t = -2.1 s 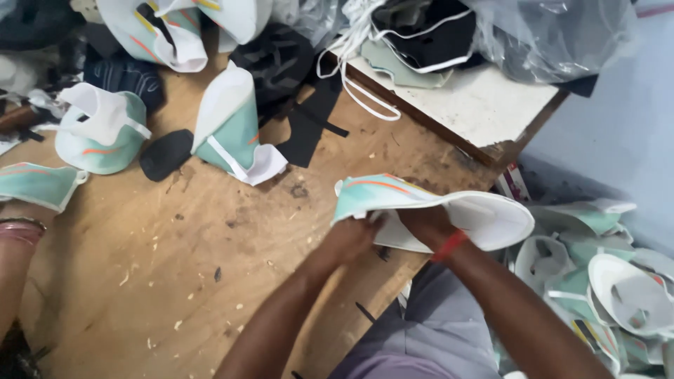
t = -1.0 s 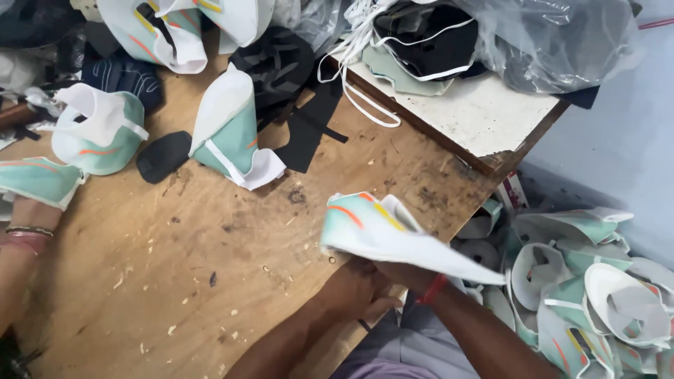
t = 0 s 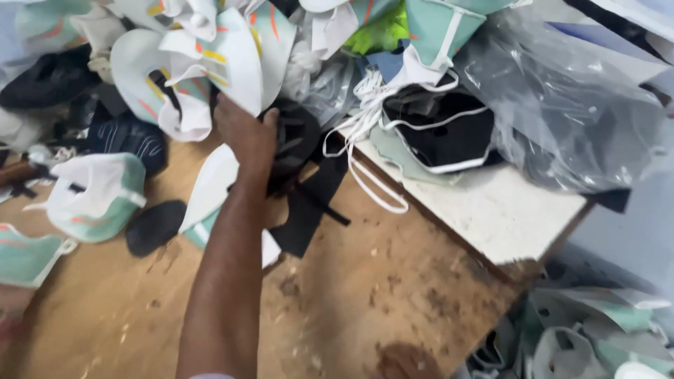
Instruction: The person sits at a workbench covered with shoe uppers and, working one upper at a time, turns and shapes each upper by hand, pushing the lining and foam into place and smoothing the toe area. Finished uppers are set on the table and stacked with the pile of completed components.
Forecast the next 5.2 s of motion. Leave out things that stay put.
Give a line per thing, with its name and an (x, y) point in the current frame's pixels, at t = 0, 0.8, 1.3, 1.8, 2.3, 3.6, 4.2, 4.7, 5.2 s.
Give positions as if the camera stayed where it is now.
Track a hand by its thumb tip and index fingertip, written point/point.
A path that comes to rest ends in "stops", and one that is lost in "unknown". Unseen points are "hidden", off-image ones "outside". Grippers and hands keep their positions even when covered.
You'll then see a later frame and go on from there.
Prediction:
mint and white shoe upper: (226, 58) (256, 48) (307, 154) (383, 280) outside (362, 270) (370, 286) (376, 296) (382, 297)
mint and white shoe upper: hidden hidden (352, 155) (368, 177) (360, 199) stops
left hand: (284, 117)/(227, 94) (264, 154)/(284, 82) (311, 182)/(301, 152) (350, 339)/(387, 304) (373, 302)/(392, 271) (380, 304)/(389, 289) (378, 299)/(376, 287) (373, 295)/(376, 284) (391, 305)/(394, 283)

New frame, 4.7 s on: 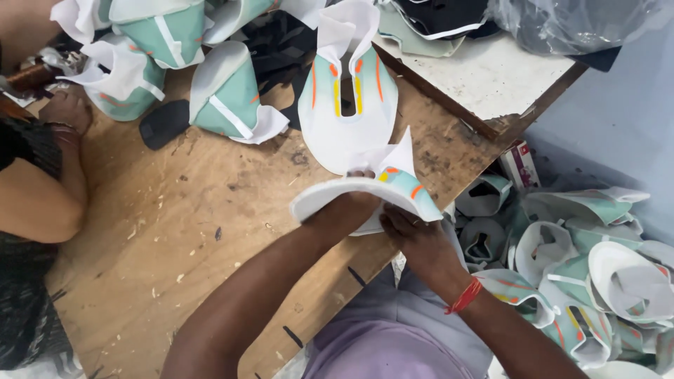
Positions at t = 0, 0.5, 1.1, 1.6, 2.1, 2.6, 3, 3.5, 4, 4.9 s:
mint and white shoe upper: (371, 194) (377, 196) (416, 171) (395, 184) (453, 154) (406, 194) (413, 196) (413, 200) (413, 194) (409, 159)
left hand: (368, 194)/(371, 183) (387, 204)/(390, 182) (398, 203)/(399, 176) (407, 217)/(408, 194) (420, 210)/(418, 176) (429, 210)/(427, 170) (417, 218)/(425, 186) (423, 189)/(432, 175) (398, 197)/(405, 187) (407, 167)/(406, 156)
right hand: (405, 239)/(386, 218) (401, 247)/(387, 222) (418, 172)/(423, 150) (409, 176)/(412, 170) (394, 167)/(393, 157) (408, 186)/(407, 175) (409, 192)/(407, 182) (411, 196)/(404, 181) (424, 212)/(414, 182) (419, 198)/(413, 173)

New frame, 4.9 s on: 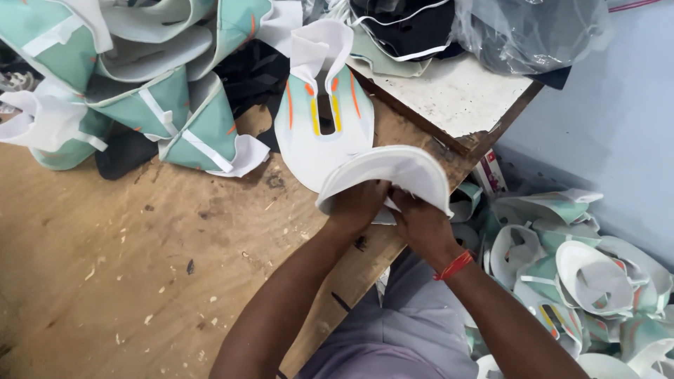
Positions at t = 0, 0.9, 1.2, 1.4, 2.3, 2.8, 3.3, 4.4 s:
mint and white shoe upper: (386, 177) (402, 202) (393, 213) (336, 191) (341, 193) (329, 204) (333, 202) (403, 200)
left hand: (385, 185)/(384, 174) (402, 190)/(418, 184) (400, 223)/(411, 198) (352, 194)/(354, 176) (352, 212)/(359, 192) (343, 220)/(352, 189) (376, 257)/(370, 232) (360, 219)/(357, 186)
right hand: (398, 215)/(391, 190) (397, 218)/(400, 187) (376, 224)/(378, 192) (364, 225)/(365, 194) (382, 209)/(377, 193) (365, 239)/(361, 208) (363, 222)/(358, 202) (378, 197)/(370, 182)

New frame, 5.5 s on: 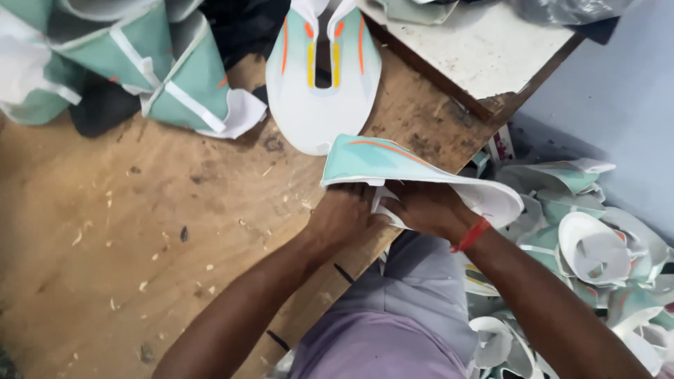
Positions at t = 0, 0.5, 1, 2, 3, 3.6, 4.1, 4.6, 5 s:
mint and white shoe upper: (416, 182) (427, 169) (416, 185) (655, 270) stops
mint and white shoe upper: (323, 67) (323, 67) (323, 67) (357, 90) (372, 161) (346, 151) (390, 104) (392, 113) (388, 156)
left hand: (388, 218)/(371, 182) (390, 240)/(374, 184) (391, 275)/(386, 258) (384, 140)/(359, 74) (283, 139)/(279, 121) (367, 173)/(364, 152) (365, 145)/(365, 140) (364, 142)/(363, 143) (395, 183)/(382, 151)
right hand: (387, 209)/(384, 184) (384, 179)/(377, 164) (347, 198)/(341, 176) (404, 214)/(416, 185) (439, 173)/(431, 149) (349, 203)/(329, 188) (398, 134)/(395, 126) (395, 142)/(396, 137) (372, 164)/(375, 152)

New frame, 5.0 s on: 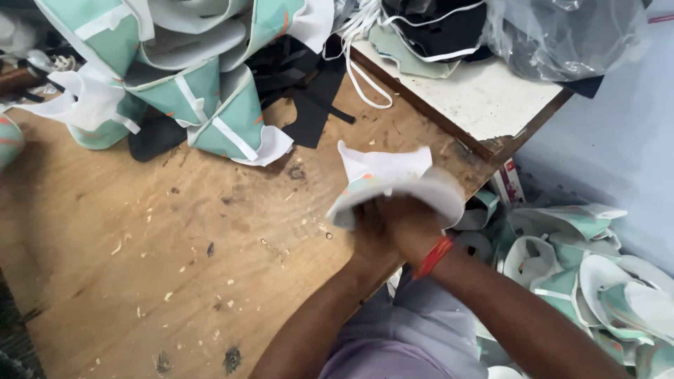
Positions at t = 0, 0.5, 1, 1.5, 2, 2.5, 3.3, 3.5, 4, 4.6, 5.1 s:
mint and white shoe upper: (395, 192) (420, 171) (423, 188) (415, 198) (425, 199) (385, 197) (416, 191) (423, 202) (424, 247) (429, 205) (396, 187)
left hand: (401, 218)/(390, 188) (405, 223)/(393, 196) (401, 214)/(397, 199) (399, 224)/(401, 209) (405, 202)/(402, 202) (374, 211)/(377, 205) (413, 195)/(412, 187) (409, 206)/(416, 202) (419, 216)/(422, 207) (447, 205)/(453, 194) (407, 187)/(407, 171)
right hand: (380, 199)/(383, 189) (383, 188)/(384, 172) (396, 197)/(394, 190) (397, 208)/(394, 191) (399, 212)/(392, 191) (395, 213)/(391, 190) (428, 221)/(420, 199) (434, 224)/(425, 196) (451, 200)/(416, 196) (425, 210)/(419, 188) (390, 235)/(386, 226)

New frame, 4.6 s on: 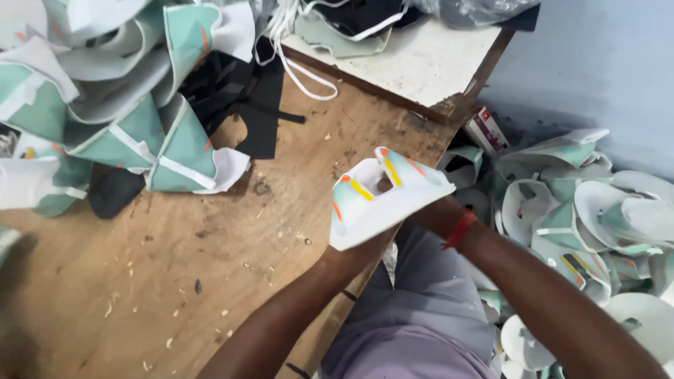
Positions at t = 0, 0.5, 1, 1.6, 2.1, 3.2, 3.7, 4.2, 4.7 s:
mint and white shoe upper: (384, 200) (362, 185) (332, 202) (336, 205) (339, 209) (382, 207) (394, 194) (396, 187) (401, 210)
left hand: (402, 196)/(404, 183) (370, 183)/(367, 166) (351, 189)/(347, 170) (362, 200)/(369, 180) (354, 223)/(356, 195) (362, 215)/(342, 181) (355, 222)/(349, 186) (348, 201)/(356, 188) (361, 239)/(363, 217)
right hand: (391, 202)/(382, 181) (372, 232)/(367, 224) (365, 199)/(360, 184) (375, 202)/(367, 184) (362, 249)/(360, 206) (368, 275)/(364, 271) (367, 194)/(357, 180) (360, 193)/(358, 169) (380, 216)/(366, 196)

